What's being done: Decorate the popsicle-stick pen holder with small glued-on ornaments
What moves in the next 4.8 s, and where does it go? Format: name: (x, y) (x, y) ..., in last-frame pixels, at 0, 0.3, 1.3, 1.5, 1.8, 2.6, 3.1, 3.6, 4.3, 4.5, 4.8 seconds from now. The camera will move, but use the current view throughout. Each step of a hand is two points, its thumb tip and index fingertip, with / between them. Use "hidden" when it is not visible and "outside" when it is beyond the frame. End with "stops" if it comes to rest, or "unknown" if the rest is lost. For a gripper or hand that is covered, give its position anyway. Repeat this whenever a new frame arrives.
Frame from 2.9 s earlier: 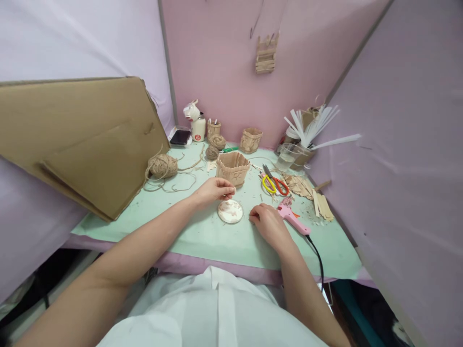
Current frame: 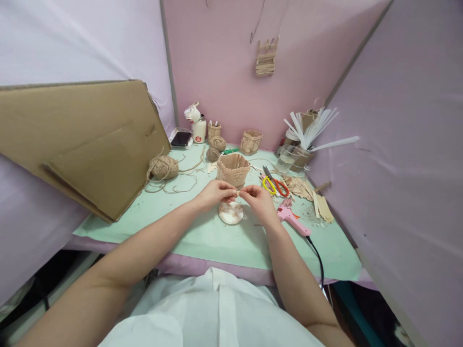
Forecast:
right hand: (240, 192)/(239, 194) (240, 191)/(240, 192) (239, 192)/(239, 193) (253, 186)/(252, 181) (267, 174)/(263, 175) (256, 173)/(253, 175) (247, 184)/(243, 183) (241, 186)/(239, 186) stops

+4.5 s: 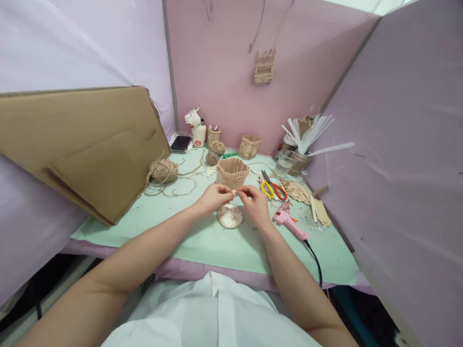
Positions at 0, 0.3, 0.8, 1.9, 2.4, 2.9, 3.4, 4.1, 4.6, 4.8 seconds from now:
left hand: (238, 195)/(233, 198) (239, 195)/(235, 197) (240, 191)/(238, 195) (236, 192)/(234, 197) (233, 187)/(232, 193) (237, 189)/(236, 195) (235, 194)/(236, 195) (238, 194)/(236, 195) (234, 192)/(239, 192) (234, 195)/(240, 195)

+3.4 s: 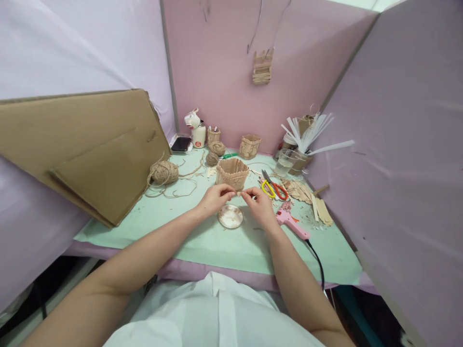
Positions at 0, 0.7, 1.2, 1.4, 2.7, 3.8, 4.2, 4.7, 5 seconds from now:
small pale wooden ornament: (238, 193) (238, 194) (239, 191) (240, 195) (239, 190) (240, 193) (237, 204) (234, 196) (231, 192)
right hand: (242, 192)/(242, 196) (241, 194)/(240, 198) (243, 192)/(240, 190) (242, 194)/(239, 193) (244, 191)/(242, 192) (244, 192)/(243, 198) (241, 202)/(239, 205) (275, 209)/(276, 207) (294, 226)/(299, 220)

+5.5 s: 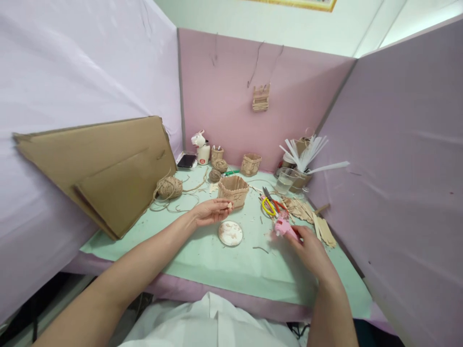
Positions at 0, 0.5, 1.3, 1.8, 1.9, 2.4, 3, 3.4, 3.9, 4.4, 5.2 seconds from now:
pink hot glue gun: (285, 228) (266, 222) (261, 223) (259, 223) (259, 223) (260, 223) (260, 223) (259, 225) (280, 223) (286, 242) (286, 242)
small pale wooden ornament: (230, 205) (228, 202) (229, 204) (230, 205) (230, 205) (230, 205) (230, 205) (232, 204) (226, 204) (221, 200) (219, 187)
left hand: (229, 206)/(230, 203) (228, 203)/(230, 201) (229, 206)/(229, 202) (230, 206)/(230, 202) (229, 206)/(229, 202) (229, 207)/(229, 202) (229, 207)/(229, 203) (230, 206)/(232, 200) (226, 207)/(226, 201) (224, 203)/(219, 196) (220, 193)/(217, 180)
right hand: (286, 231)/(286, 231) (270, 231)/(256, 231) (265, 229)/(252, 233) (265, 229)/(253, 233) (265, 229)/(252, 232) (265, 228)/(253, 231) (265, 229)/(252, 233) (260, 232)/(252, 235) (282, 233)/(282, 230) (274, 220)/(274, 202) (235, 196)/(238, 196)

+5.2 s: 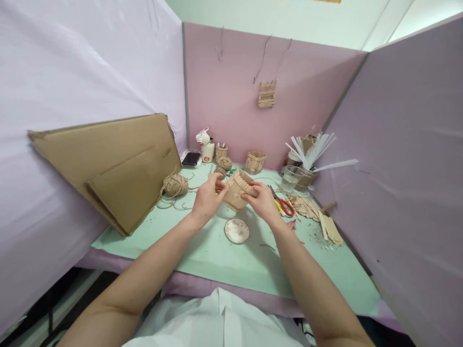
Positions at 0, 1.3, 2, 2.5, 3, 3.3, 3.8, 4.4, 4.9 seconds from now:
left hand: (228, 191)/(225, 178) (233, 191)/(235, 185) (235, 188)/(236, 186) (236, 189)/(238, 190) (236, 189)/(237, 191) (236, 189)/(238, 190) (227, 183)/(223, 173) (235, 196)/(231, 179) (245, 198)/(234, 182)
right hand: (242, 195)/(245, 194) (245, 198)/(248, 192) (244, 197)/(245, 195) (244, 197)/(245, 194) (244, 198)/(245, 194) (245, 198)/(245, 194) (246, 197)/(248, 194) (253, 195)/(253, 191) (260, 186)/(263, 179)

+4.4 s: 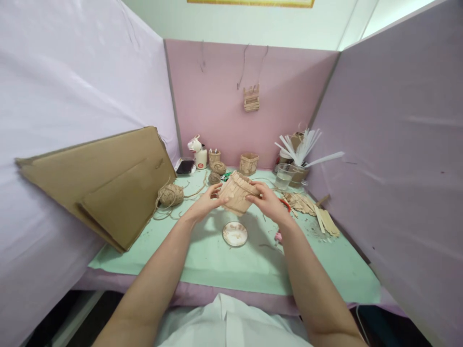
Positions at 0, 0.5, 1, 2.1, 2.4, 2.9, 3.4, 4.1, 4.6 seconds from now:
left hand: (229, 199)/(224, 183) (239, 200)/(228, 186) (242, 203)/(227, 186) (244, 204)/(229, 187) (245, 206)/(230, 185) (250, 216)/(235, 185) (249, 215)/(235, 185) (237, 206)/(225, 181) (228, 198)/(218, 181)
right hand: (247, 197)/(247, 193) (252, 187)/(254, 180) (245, 195)/(243, 194) (248, 197)/(246, 195) (255, 196)/(266, 171) (258, 203)/(250, 169) (256, 201)/(246, 171) (241, 189)/(232, 174) (241, 186)/(235, 171)

